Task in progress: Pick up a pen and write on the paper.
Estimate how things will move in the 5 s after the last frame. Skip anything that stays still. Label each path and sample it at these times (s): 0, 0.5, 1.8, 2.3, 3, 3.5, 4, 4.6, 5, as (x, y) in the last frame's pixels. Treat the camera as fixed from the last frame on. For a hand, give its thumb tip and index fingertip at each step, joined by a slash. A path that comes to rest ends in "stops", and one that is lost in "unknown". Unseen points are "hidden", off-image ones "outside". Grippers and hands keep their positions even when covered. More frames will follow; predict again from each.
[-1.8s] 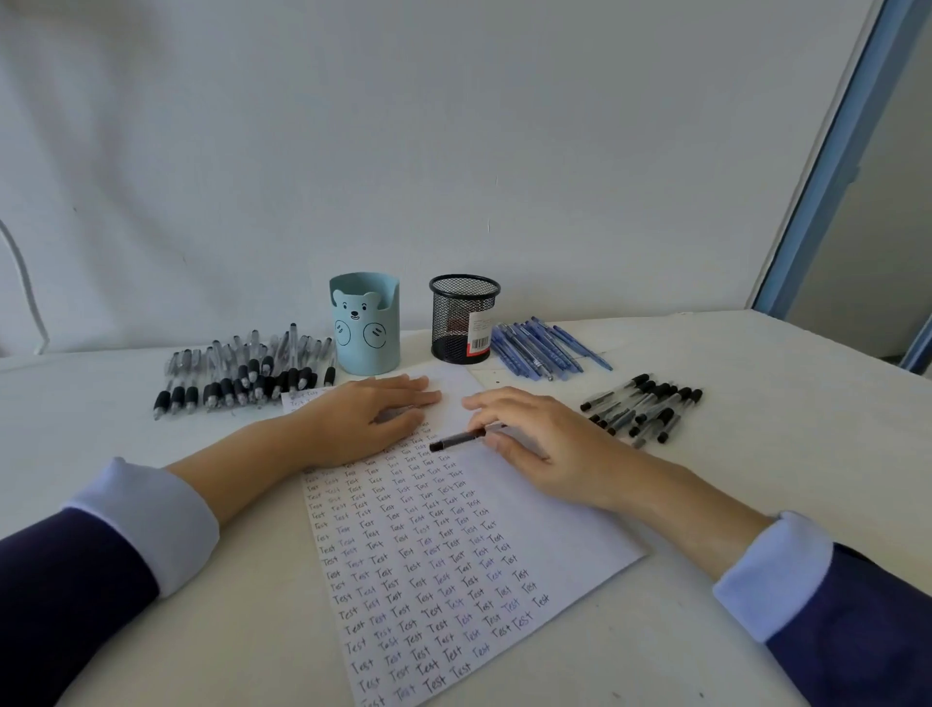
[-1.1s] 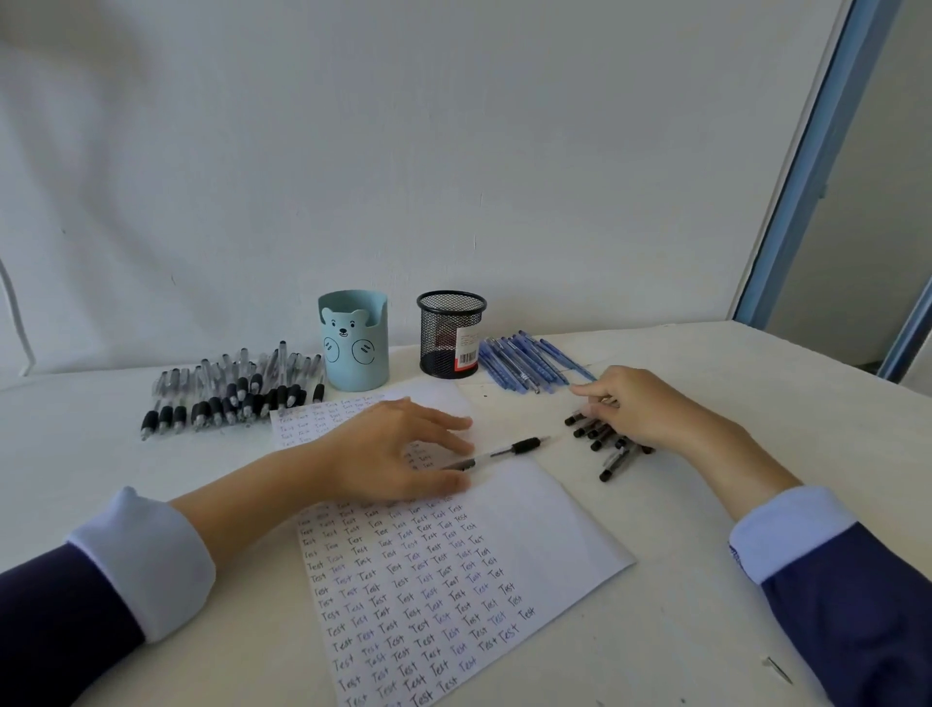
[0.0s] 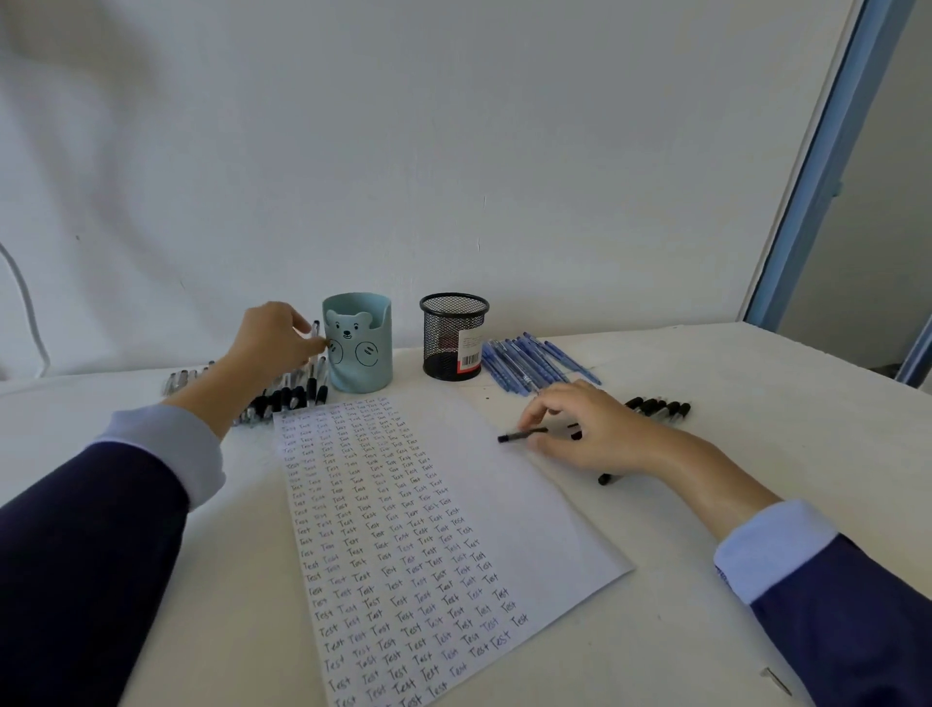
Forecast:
clear pen with black grip: (550, 429) hidden (583, 491) (579, 494) (581, 491) (581, 489) (547, 448) (463, 455) (480, 476)
left hand: (327, 337)/(302, 331) (349, 338)/(345, 324) (451, 469)/(465, 427) (451, 469)/(466, 427) (450, 469)/(466, 426) (450, 470)/(466, 427) (435, 444)/(442, 419) (404, 420)/(424, 407) (428, 425)/(434, 418)
right hand: (528, 437)/(517, 433) (531, 380)/(519, 397) (496, 566)/(546, 583) (496, 582)/(546, 592) (503, 573)/(556, 585) (509, 575)/(558, 583) (507, 409)/(486, 429) (455, 463)/(430, 447) (559, 399)/(520, 401)

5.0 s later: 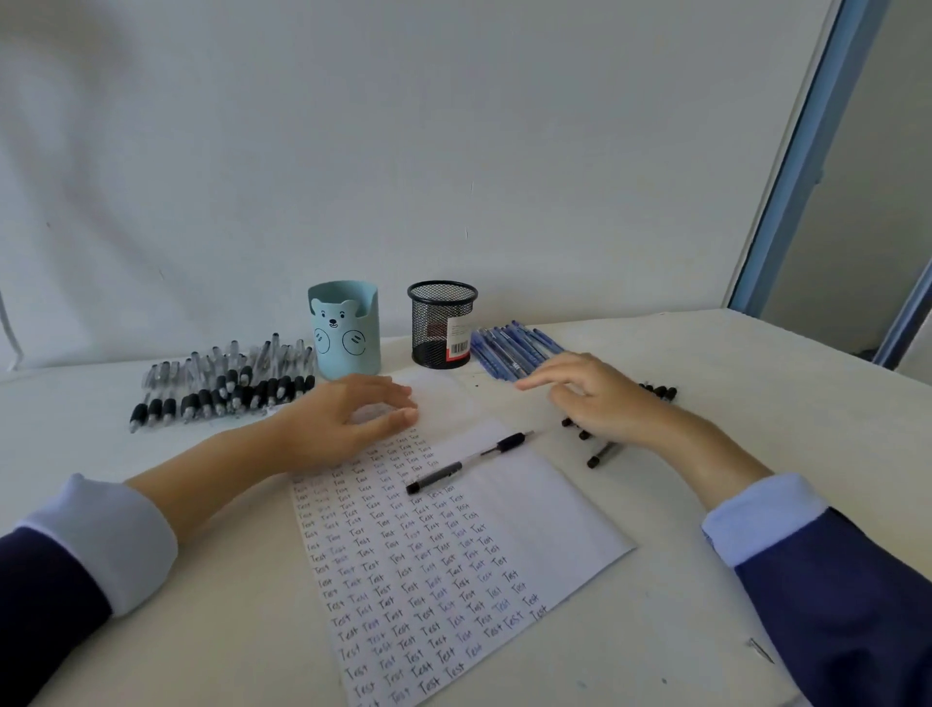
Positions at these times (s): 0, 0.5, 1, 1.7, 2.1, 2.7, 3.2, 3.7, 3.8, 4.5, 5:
sheet of paper with handwriting: (431, 506) (431, 506) (431, 506) (431, 506) (431, 506) (505, 582) (470, 538) stops
clear pen with black grip: (470, 462) (476, 452) (308, 303) hidden hidden hidden hidden hidden hidden hidden hidden
clear pen with black grip: hidden hidden (545, 400) (504, 404) (513, 398) (572, 353) (475, 359) (462, 361) stops
left hand: (418, 412)/(424, 405) (460, 474)/(450, 456) (282, 284)/(297, 283) (184, 350)/(167, 359) (357, 377)/(364, 365) (439, 465)/(455, 427) (394, 405)/(394, 379) (405, 414)/(399, 376) stops
right hand: (549, 385)/(509, 387) (564, 387)/(552, 383) (536, 391)/(545, 416) (455, 441)/(487, 392) (474, 416)/(474, 374) (520, 353)/(514, 364) (415, 379)/(439, 395) (418, 394)/(436, 405) stops

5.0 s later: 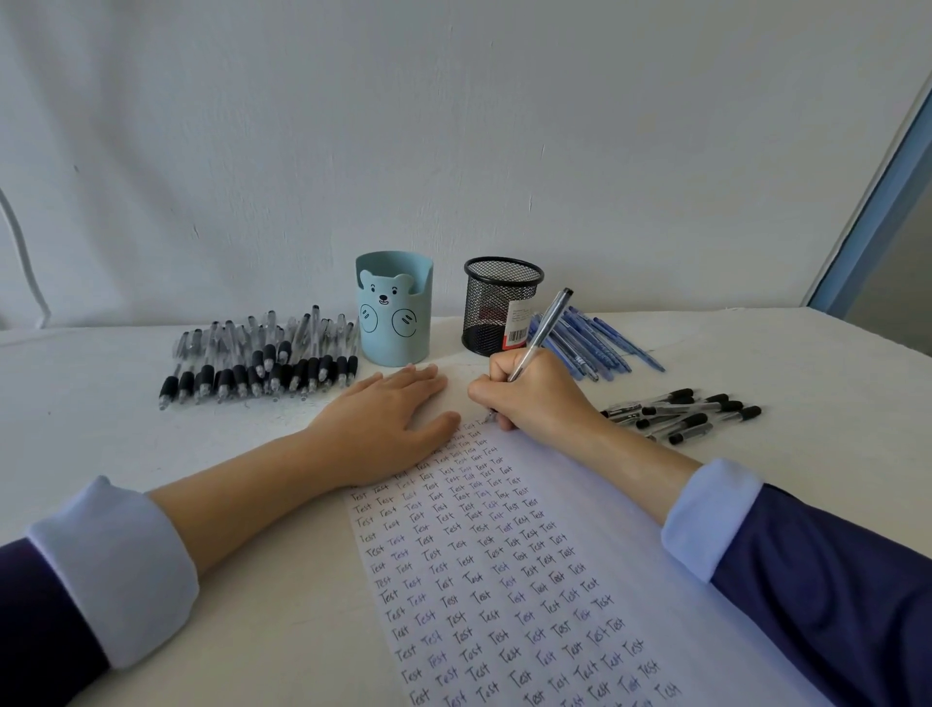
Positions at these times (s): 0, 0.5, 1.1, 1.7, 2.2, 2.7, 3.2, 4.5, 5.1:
clear pen with black grip: (529, 353) (530, 353) (550, 313) (516, 440) (500, 399) (229, 301) hidden hidden hidden
clear pen with black grip: hidden hidden hidden hidden (650, 362) (546, 343) (569, 343) (533, 366) (536, 363)
left hand: (462, 411)/(454, 363) (461, 412)/(453, 366) (460, 412)/(451, 372) (468, 408)/(473, 366) (469, 393)/(479, 393) (234, 256)/(240, 270) (244, 301)/(221, 319) (456, 411)/(460, 383) (452, 411)/(459, 382)
right hand: (478, 389)/(499, 405) (481, 387)/(502, 403) (531, 281)/(516, 302) (613, 386)/(609, 388) (617, 355)/(604, 360) (510, 330)/(514, 349) (589, 246)/(547, 320) (475, 394)/(498, 414) (480, 395)/(505, 413)

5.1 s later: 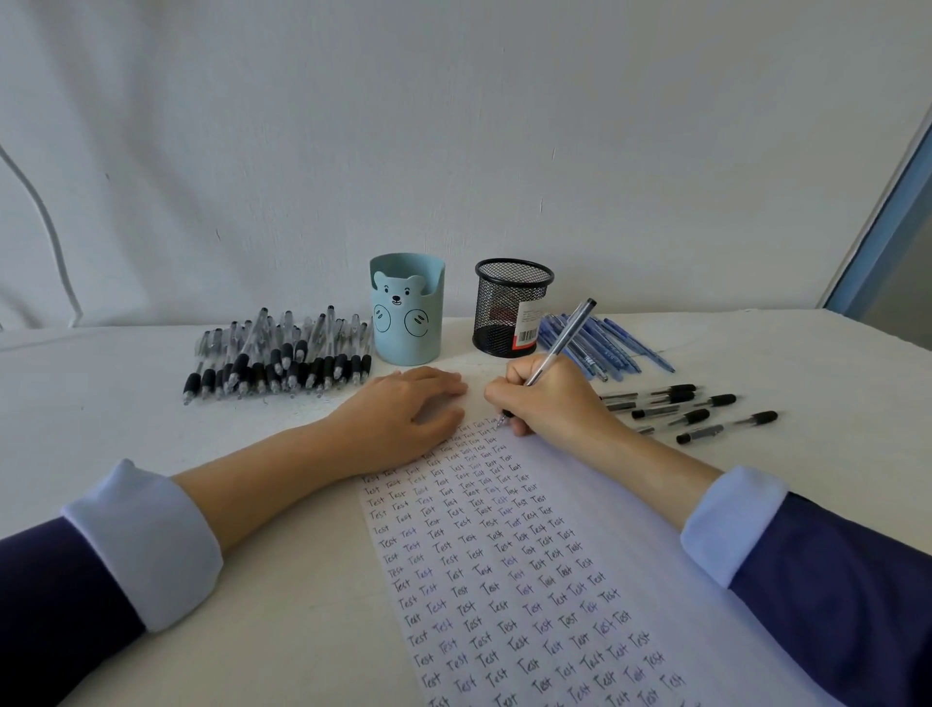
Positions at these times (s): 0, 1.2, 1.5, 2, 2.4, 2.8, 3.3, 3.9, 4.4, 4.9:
clear pen with black grip: (545, 363) (577, 334) (575, 351) (531, 362) (523, 355) (521, 351) (541, 448) (459, 425) (414, 411) (292, 306)
clear pen with black grip: hidden hidden hidden hidden hidden hidden hidden (631, 389) (573, 347) (570, 366)
left hand: (462, 410)/(469, 381) (468, 412)/(471, 385) (468, 411)/(472, 385) (464, 408)/(472, 381) (465, 409)/(473, 380) (505, 383)/(504, 367) (455, 364)/(448, 364) (481, 418)/(478, 405) (439, 403)/(435, 384) (304, 289)/(295, 285)
right hand: (490, 394)/(514, 412) (518, 338)/(521, 365) (552, 304)/(518, 322) (514, 363)/(478, 345) (520, 355)/(492, 355) (521, 330)/(514, 311) (532, 386)/(547, 400) (622, 393)/(608, 379) (552, 346)/(521, 337) (506, 380)/(528, 374)

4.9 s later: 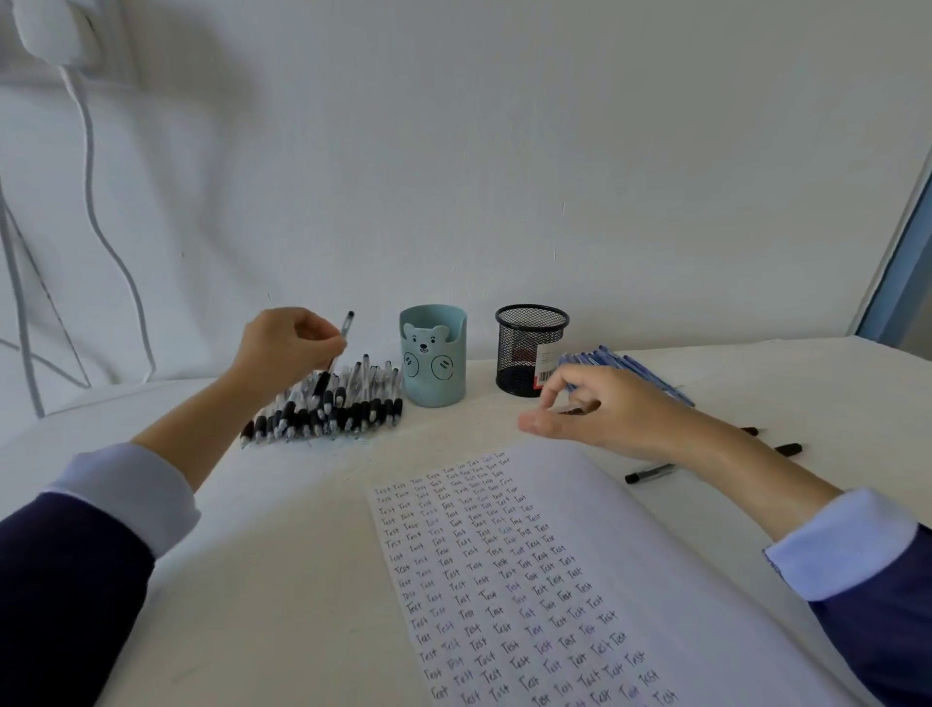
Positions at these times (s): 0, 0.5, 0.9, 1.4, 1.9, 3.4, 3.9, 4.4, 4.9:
clear pen with black grip: (582, 405) (582, 398) (565, 402) (557, 408) (559, 408) (526, 420) (519, 441) (523, 475) (460, 368)
clear pen with black grip: (651, 432) (651, 432) (651, 432) (651, 432) (651, 432) (651, 432) (651, 432) (636, 429) (598, 378)
left hand: (343, 342)/(335, 339) (383, 333)/(388, 327) (484, 441)/(476, 434) (482, 442)/(477, 435) (480, 440)/(477, 433) (484, 445)/(477, 433) (471, 447)/(475, 429) (504, 455)/(492, 445) (431, 359)/(434, 354)
right hand: (523, 420)/(546, 413) (535, 394)/(509, 405) (513, 422)/(538, 441) (505, 432)/(525, 450) (511, 431)/(530, 449) (522, 410)/(505, 407) (523, 440)/(492, 426) (628, 417)/(625, 433) (587, 366)/(562, 363)

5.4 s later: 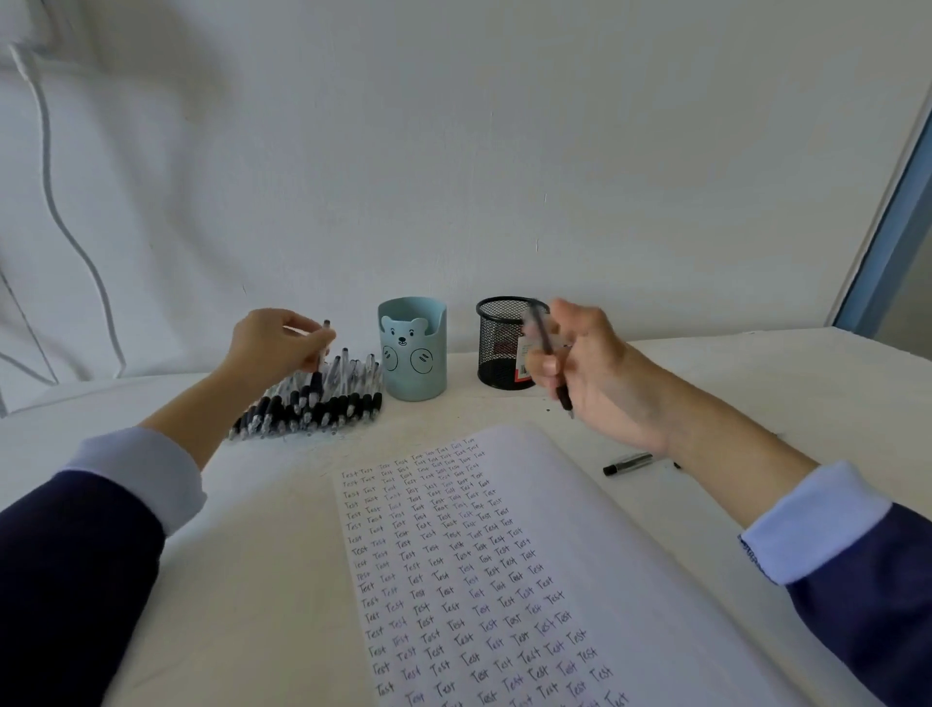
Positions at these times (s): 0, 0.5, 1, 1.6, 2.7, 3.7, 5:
clear pen with black grip: (552, 360) (536, 392) (532, 399) (531, 402) (533, 401) (514, 410) (480, 421)
clear pen with black grip: (682, 430) (682, 430) (682, 430) (682, 430) (682, 430) (682, 430) (585, 383)
left hand: (333, 331)/(322, 336) (401, 355)/(391, 366) (443, 447)/(460, 425) (441, 450)/(458, 429) (443, 450)/(460, 431) (444, 450)/(459, 434) (446, 415)/(452, 405)
right hand: (541, 311)/(524, 342) (519, 347)/(473, 405) (484, 423)/(507, 442) (478, 424)/(501, 445) (486, 424)/(506, 442) (496, 417)/(482, 407) (565, 372)/(568, 374)

